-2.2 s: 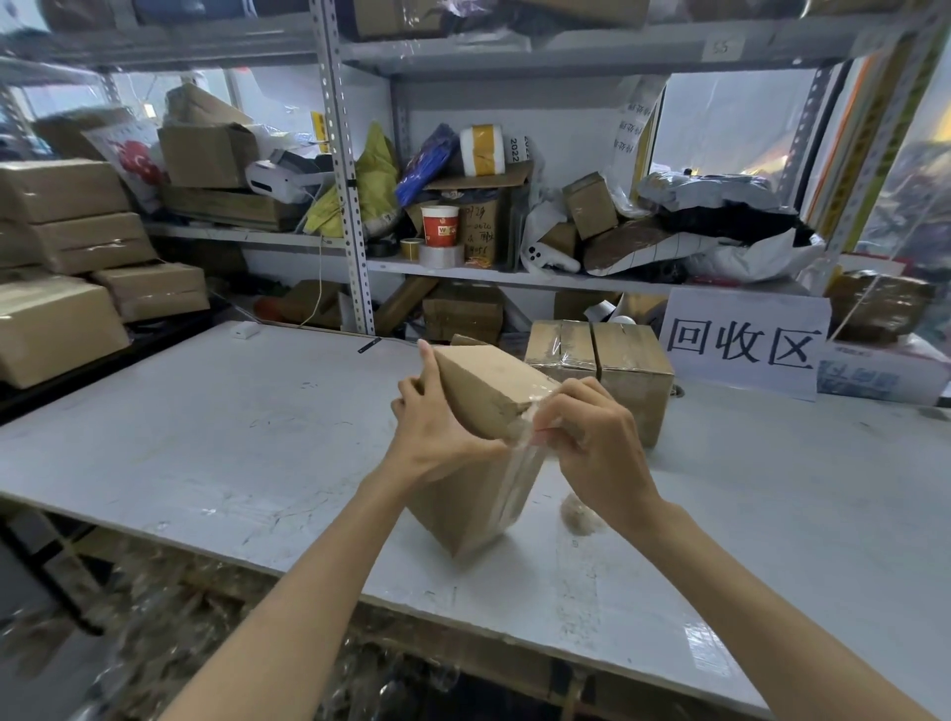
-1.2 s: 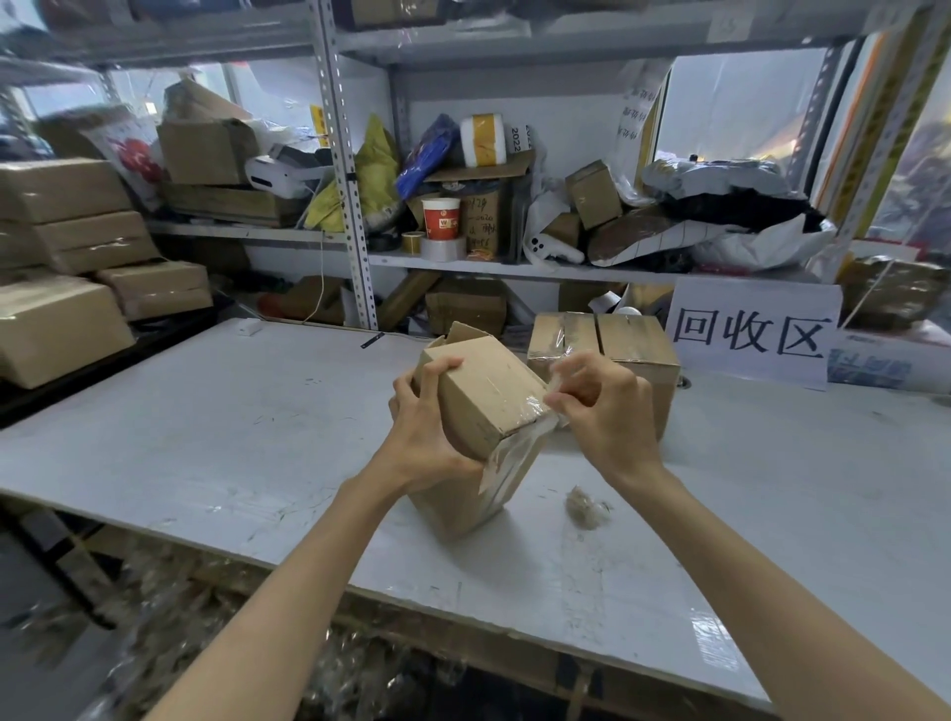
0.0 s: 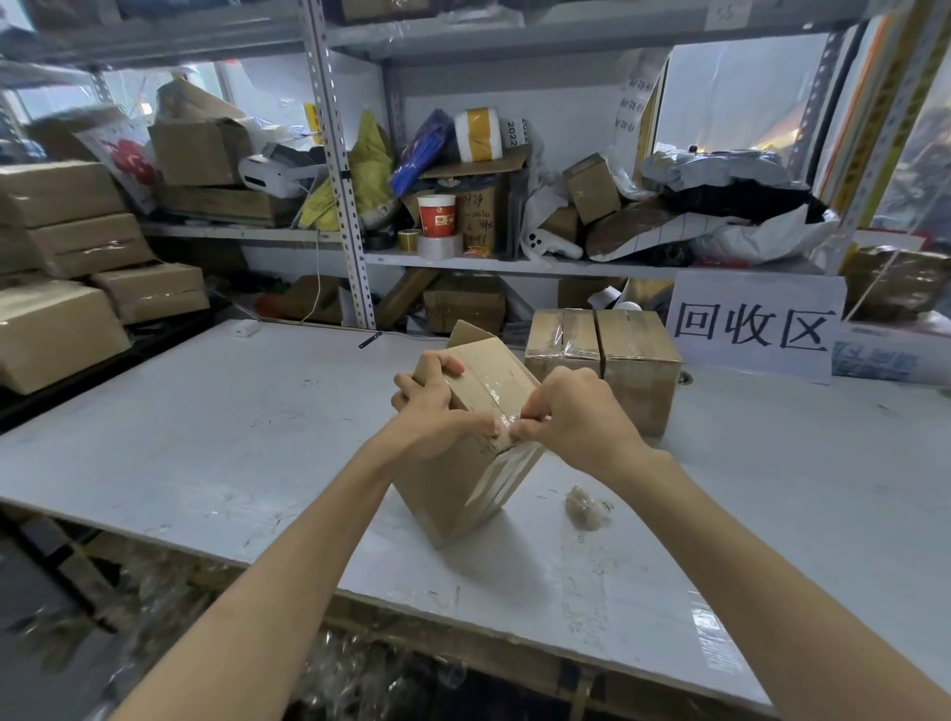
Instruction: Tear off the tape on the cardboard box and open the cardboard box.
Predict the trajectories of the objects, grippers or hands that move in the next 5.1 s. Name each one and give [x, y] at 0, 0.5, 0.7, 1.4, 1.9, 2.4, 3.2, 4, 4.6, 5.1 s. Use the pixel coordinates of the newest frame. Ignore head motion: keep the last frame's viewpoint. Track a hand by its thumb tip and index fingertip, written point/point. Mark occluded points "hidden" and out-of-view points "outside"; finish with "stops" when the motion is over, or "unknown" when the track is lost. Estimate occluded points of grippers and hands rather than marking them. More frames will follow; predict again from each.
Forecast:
small brown cardboard box: [468, 434] [479, 435] [478, 435] [470, 440] [457, 448] [468, 434] [455, 438] [465, 466] [454, 465] [465, 471]
strip of clear packing tape: [507, 434] [521, 441] [528, 442] [528, 452] [511, 441] [531, 457] [504, 453] [503, 441] [498, 417] [499, 417]
left hand: [498, 417]/[454, 371] [510, 429]/[474, 374] [519, 430]/[479, 376] [514, 421]/[457, 373] [508, 424]/[428, 371] [515, 451]/[448, 373] [490, 440]/[417, 366] [481, 428]/[410, 381] [474, 406]/[395, 381] [486, 405]/[405, 379]
right hand: [505, 420]/[512, 409] [509, 441]/[533, 431] [521, 440]/[542, 426] [537, 407]/[548, 417] [530, 450]/[531, 417] [537, 419]/[545, 417] [541, 414]/[536, 416] [548, 420]/[540, 416] [525, 408]/[531, 402] [481, 424]/[520, 402]

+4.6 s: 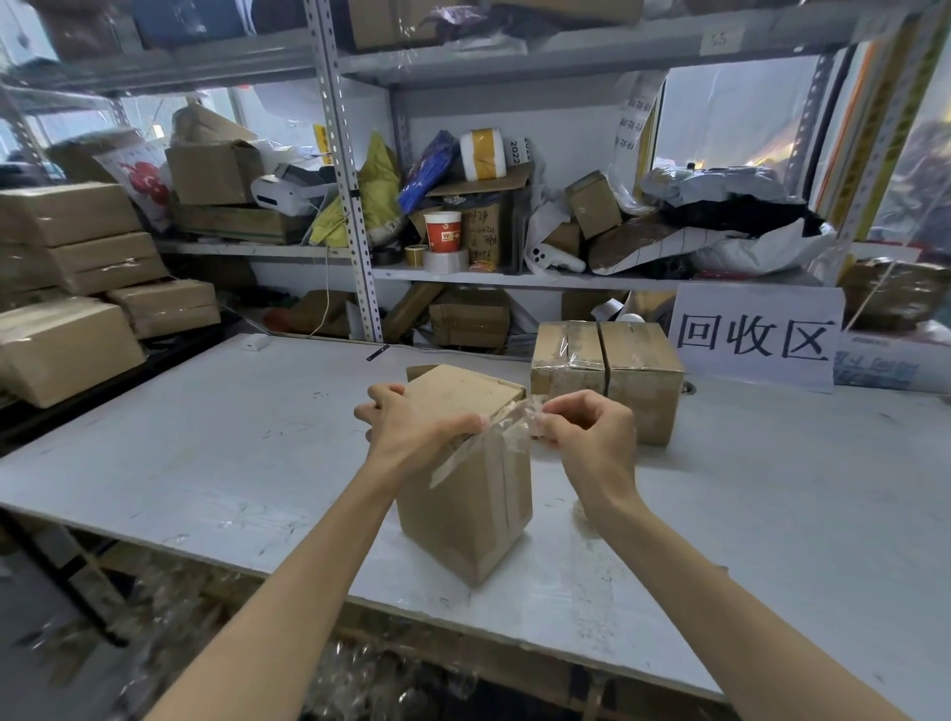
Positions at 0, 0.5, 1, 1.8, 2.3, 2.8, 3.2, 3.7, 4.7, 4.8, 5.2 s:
small brown cardboard box: [465, 473] [476, 479] [475, 466] [484, 454] [475, 475] [471, 481] [474, 466] [470, 461] [470, 455] [471, 452] [474, 446]
strip of clear packing tape: [508, 425] [509, 425] [502, 406] [524, 398] [512, 425] [505, 450] [510, 434] [495, 452] [499, 477] [498, 469] [508, 467]
left hand: [485, 416]/[408, 392] [497, 414]/[416, 390] [467, 386]/[420, 399] [484, 406]/[400, 382] [478, 408]/[398, 385] [489, 434]/[427, 377] [488, 447]/[414, 391] [476, 443]/[415, 399] [474, 457]/[416, 401] [475, 457]/[417, 400] [486, 458]/[422, 401]
right hand: [534, 417]/[540, 411] [492, 432]/[529, 411] [504, 415]/[521, 424] [515, 390]/[511, 378] [503, 435]/[500, 397] [507, 457]/[512, 455] [509, 422]/[520, 416] [500, 450]/[500, 449] [507, 466]/[505, 430] [505, 458]/[507, 450] [505, 485]/[515, 461]

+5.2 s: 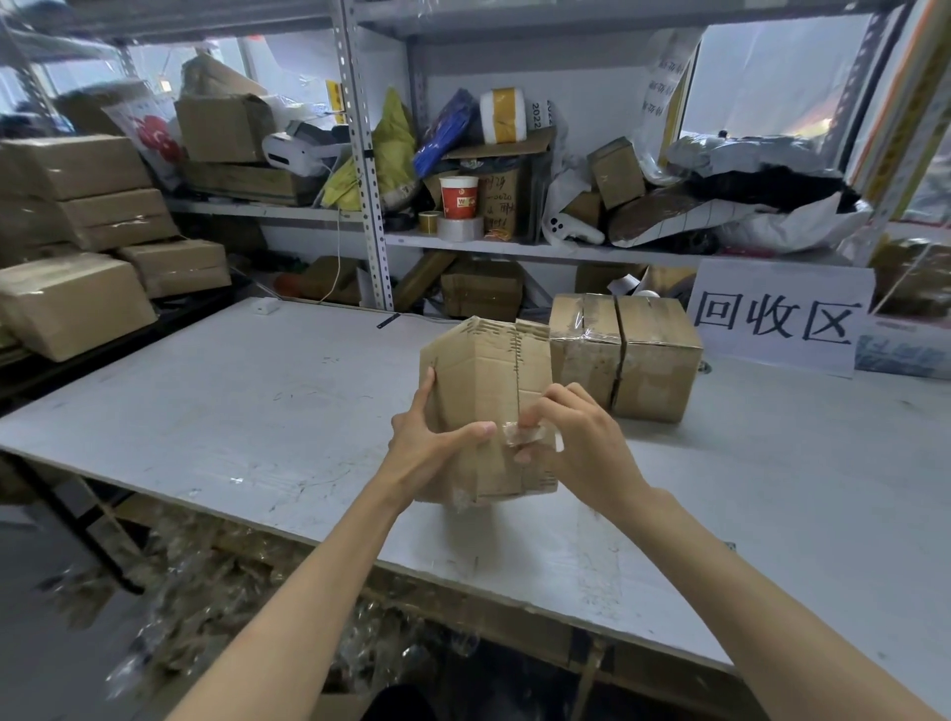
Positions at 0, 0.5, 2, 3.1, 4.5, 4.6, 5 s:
small brown cardboard box: [486, 412] [484, 408] [475, 407] [475, 407] [498, 369] [494, 376] [480, 381]
strip of clear packing tape: [520, 434] [524, 443] [546, 451] [549, 446] [563, 435] [554, 437] [545, 438]
left hand: [499, 424]/[434, 366] [501, 416]/[432, 366] [512, 409]/[418, 378] [526, 396]/[418, 380] [511, 381]/[441, 373] [503, 379]/[439, 380] [480, 374]/[438, 391]
right hand: [516, 452]/[528, 428] [533, 436]/[541, 433] [511, 453]/[533, 424] [517, 452]/[532, 416] [582, 424]/[571, 430] [585, 428]/[572, 431] [551, 427]/[559, 416]

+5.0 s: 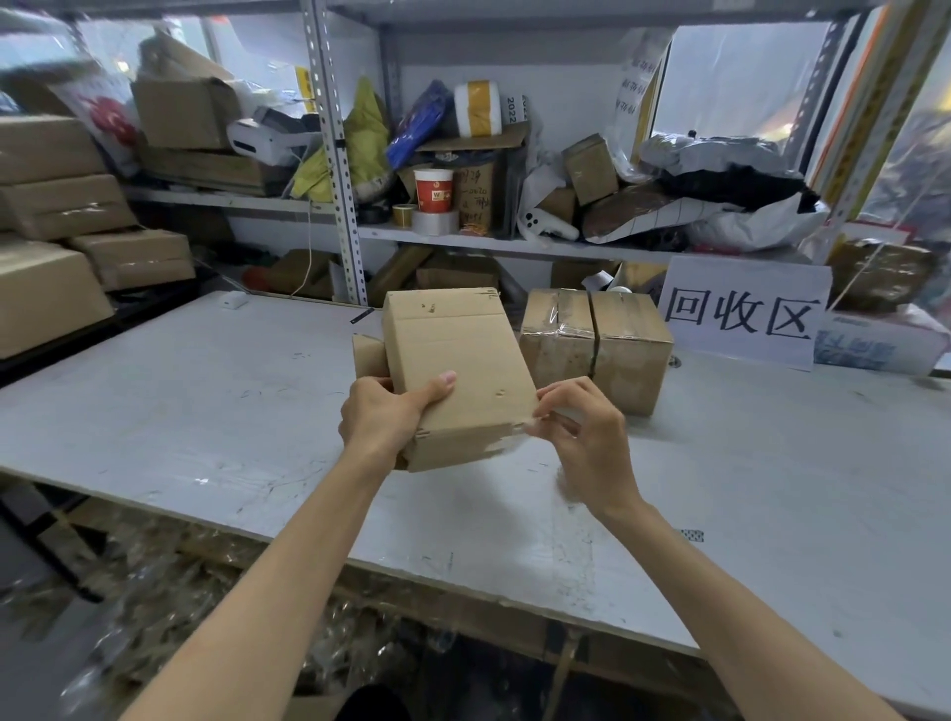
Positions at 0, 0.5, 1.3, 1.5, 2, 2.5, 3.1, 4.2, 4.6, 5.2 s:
small brown cardboard box: [455, 376] [465, 388] [463, 431] [459, 432] [443, 431] [447, 428] [441, 428] [432, 420] [424, 366] [464, 342]
strip of clear packing tape: [520, 433] [532, 419] [518, 412] [524, 418] [541, 416] [518, 420] [588, 434] [567, 460] stops
left hand: [454, 369]/[413, 387] [463, 396]/[412, 383] [502, 433]/[469, 392] [474, 439]/[439, 403] [462, 434]/[465, 405] [449, 431]/[462, 410] [456, 417]/[449, 415] [385, 376]/[384, 372] [352, 337]/[359, 334] [417, 344]/[370, 299]
right hand: [526, 422]/[534, 410] [542, 402]/[551, 400] [498, 417]/[533, 405] [520, 423]/[552, 419] [550, 427]/[570, 397] [508, 423]/[508, 403] [572, 450]/[586, 429] [466, 372]/[488, 344] [460, 387]/[480, 397] [514, 325]/[540, 283]

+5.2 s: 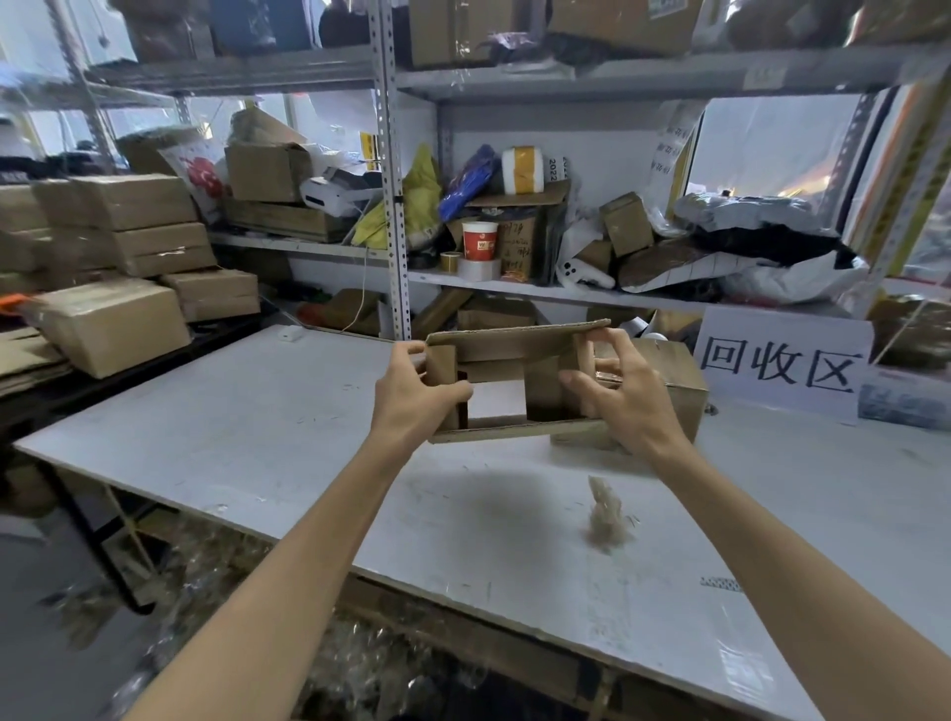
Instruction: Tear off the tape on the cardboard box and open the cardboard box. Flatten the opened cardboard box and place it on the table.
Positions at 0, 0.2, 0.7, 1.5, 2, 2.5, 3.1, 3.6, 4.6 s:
small brown cardboard box: [513, 382] [520, 375] [526, 390] [534, 371] [524, 360] [581, 360] [744, 397] [888, 435] [812, 447]
left hand: [471, 382]/[431, 341] [458, 378]/[441, 324] [437, 340]/[428, 331] [500, 378]/[450, 340] [471, 368]/[436, 320] [537, 395]/[562, 367] [658, 396]/[640, 389] [816, 459]/[781, 414] [722, 436]/[724, 425]
right hand: [559, 369]/[583, 332] [578, 371]/[598, 324] [591, 377]/[604, 370] [555, 376]/[611, 350] [589, 365]/[593, 340] [545, 348]/[603, 324] [835, 391]/[835, 381] [943, 477]/outside [774, 436]/[788, 423]

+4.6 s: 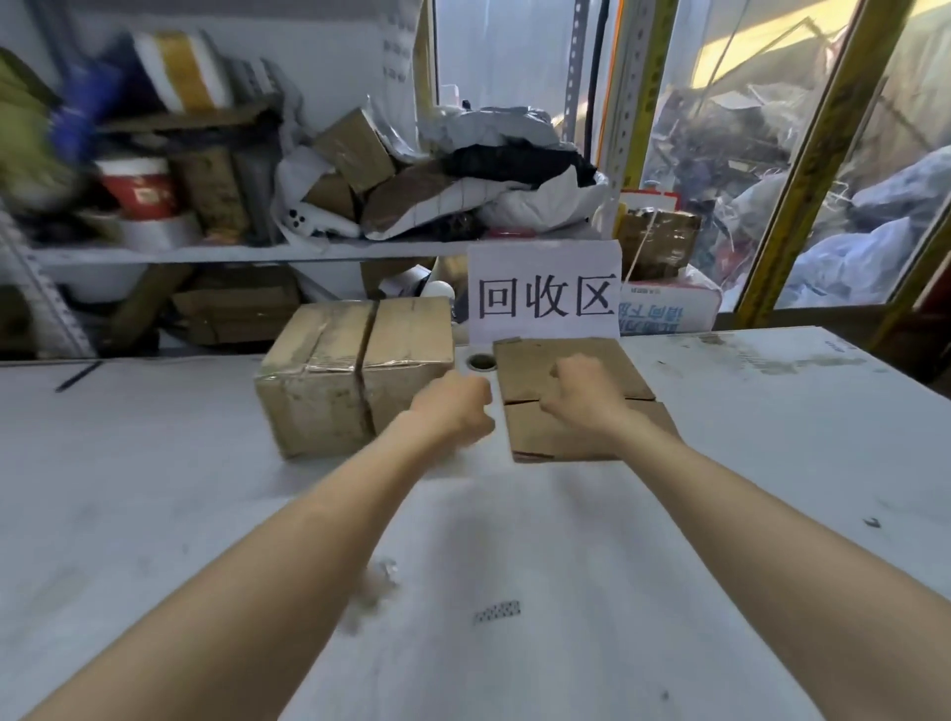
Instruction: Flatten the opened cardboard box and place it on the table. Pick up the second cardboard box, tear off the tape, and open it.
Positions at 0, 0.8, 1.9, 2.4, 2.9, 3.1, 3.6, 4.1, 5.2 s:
small brown cardboard box: [576, 398] [562, 419] stops
taped brown cardboard box: [410, 357] [402, 368] [476, 306] [407, 316] [92, 427] outside outside outside outside
left hand: [484, 414]/[489, 395] [326, 431]/[342, 410] [312, 445]/[321, 365] [359, 304]/[348, 322] [116, 485]/outside outside outside outside outside
right hand: [541, 395]/[554, 374] [407, 391]/[450, 381] [520, 349]/[524, 358] [478, 378]/[477, 364] [180, 349]/[301, 271] outside outside outside outside/[40, 446]

